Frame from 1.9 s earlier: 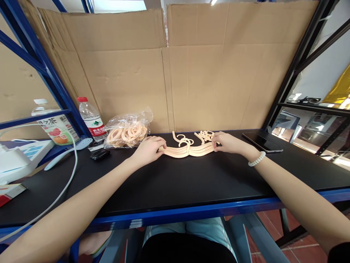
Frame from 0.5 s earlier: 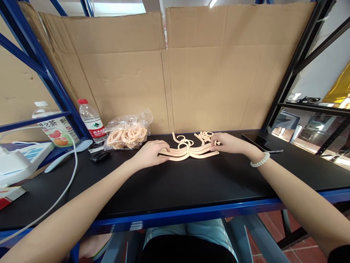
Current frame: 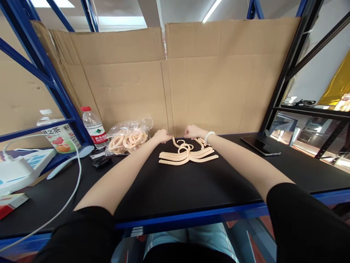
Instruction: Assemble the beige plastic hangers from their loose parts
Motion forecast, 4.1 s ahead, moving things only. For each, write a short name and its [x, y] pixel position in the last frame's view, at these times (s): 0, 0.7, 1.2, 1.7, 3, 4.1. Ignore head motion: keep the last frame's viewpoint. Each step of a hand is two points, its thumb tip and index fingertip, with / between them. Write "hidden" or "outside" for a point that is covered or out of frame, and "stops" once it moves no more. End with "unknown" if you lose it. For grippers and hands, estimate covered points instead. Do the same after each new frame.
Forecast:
beige hanger arm: [176, 143] [174, 144] [170, 139] [168, 152] [169, 159] [171, 160]
beige hanger hook: [181, 141] [180, 134] [190, 131] [188, 149] [192, 143] [189, 149]
left hand: [173, 138]/[169, 141] [177, 144]/[176, 140] [176, 134]/[172, 137] [188, 160]/[187, 156] [189, 164]/[184, 162] [190, 169]/[185, 165]
right hand: [187, 138]/[187, 139] [179, 136]/[182, 138] [191, 129]/[194, 133] [189, 148]/[194, 150] [191, 159]/[192, 160] [190, 167]/[190, 166]

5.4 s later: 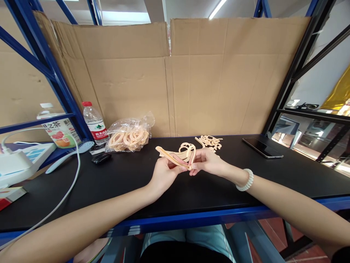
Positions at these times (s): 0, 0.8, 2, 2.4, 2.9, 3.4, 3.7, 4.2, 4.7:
beige hanger arm: [172, 158] [171, 152] [172, 155] [168, 153] [167, 151] [166, 155] [167, 156] [167, 156] [165, 152]
beige hanger hook: [191, 150] [188, 147] [186, 151] [182, 148] [180, 146] [179, 153] [178, 155] [179, 156] [175, 148]
beige hanger arm: [200, 141] [200, 141] [201, 140] [198, 139] [189, 139] [190, 138] [193, 143] [192, 145] [189, 140]
left hand: [189, 168]/[186, 166] [188, 161]/[182, 160] [192, 164]/[190, 164] [190, 160]/[187, 160] [188, 159]/[186, 157] [189, 163]/[186, 160] [190, 165]/[189, 162] [190, 166]/[188, 164] [189, 159]/[184, 158]
right hand: [188, 168]/[190, 167] [187, 157]/[193, 163] [204, 145]/[201, 148] [206, 138]/[203, 135] [194, 148]/[195, 145] [190, 156]/[190, 155] [191, 158]/[189, 156] [189, 160]/[187, 159] [186, 159]/[189, 159]

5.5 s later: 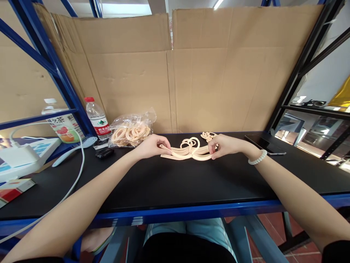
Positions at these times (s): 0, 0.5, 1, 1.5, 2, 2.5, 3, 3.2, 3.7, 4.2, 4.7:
stack of beige hangers: [190, 152] [191, 154] [190, 150] [191, 148] [191, 148] [191, 147] [191, 148] [189, 145] [187, 140] stops
assembled beige hanger: hidden hidden hidden hidden [191, 150] [191, 150] [191, 151] [190, 148] [188, 143] stops
left hand: [172, 152]/[169, 148] [173, 162]/[169, 161] [170, 154]/[170, 155] [170, 152]/[172, 150] [165, 145]/[170, 143] [177, 153]/[179, 146] [180, 160]/[185, 149] unknown
right hand: [213, 157]/[214, 155] [212, 161]/[214, 160] [212, 153]/[212, 153] [213, 151]/[211, 149] [220, 135]/[219, 137] [213, 134]/[208, 135] [212, 134]/[212, 140] [209, 133]/[206, 134] [191, 144]/[192, 137] [193, 142]/[192, 135] [226, 131]/[221, 133]

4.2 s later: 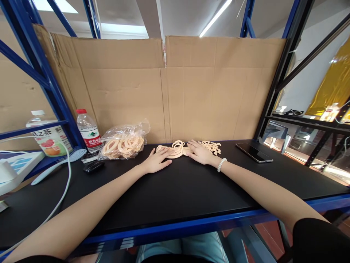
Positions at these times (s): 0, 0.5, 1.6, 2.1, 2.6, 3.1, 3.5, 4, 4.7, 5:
left hand: [171, 161]/[174, 151] [161, 162]/[165, 158] [163, 161]/[166, 159] [164, 160]/[166, 161] [164, 159]/[165, 160] [164, 158]/[162, 157] [164, 157]/[159, 157] [160, 157]/[158, 155] stops
right hand: [187, 153]/[187, 145] [218, 142]/[214, 143] [209, 151]/[216, 156] [213, 147]/[216, 150] [218, 141]/[219, 142] [215, 143]/[216, 144] [208, 151]/[211, 149] [205, 152]/[206, 152] stops

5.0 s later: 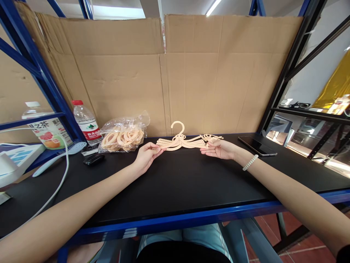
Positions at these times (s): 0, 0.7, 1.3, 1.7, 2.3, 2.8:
assembled beige hanger: [180, 143] [180, 141] [176, 135] [180, 141] [183, 156] [181, 158]
small beige hooked extension piece: [213, 139] [215, 135] [216, 134] [216, 148] [224, 156] [222, 155]
left hand: [160, 150]/[158, 148] [161, 150]/[158, 148] [159, 145]/[155, 145] [162, 148]/[150, 149] [160, 166]/[159, 167] [157, 164]/[157, 165]
right hand: [207, 145]/[204, 145] [206, 143]/[210, 140] [212, 135]/[211, 134] [215, 151]/[213, 148] [222, 159]/[223, 158] [220, 158]/[221, 156]

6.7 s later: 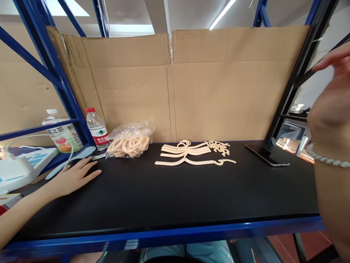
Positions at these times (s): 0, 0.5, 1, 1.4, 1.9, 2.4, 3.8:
assembled beige hanger: [186, 153] [186, 153] [186, 151] [185, 144] [187, 144] [187, 148] [187, 149]
small beige hooked extension piece: hidden hidden hidden hidden hidden [227, 144] [233, 140]

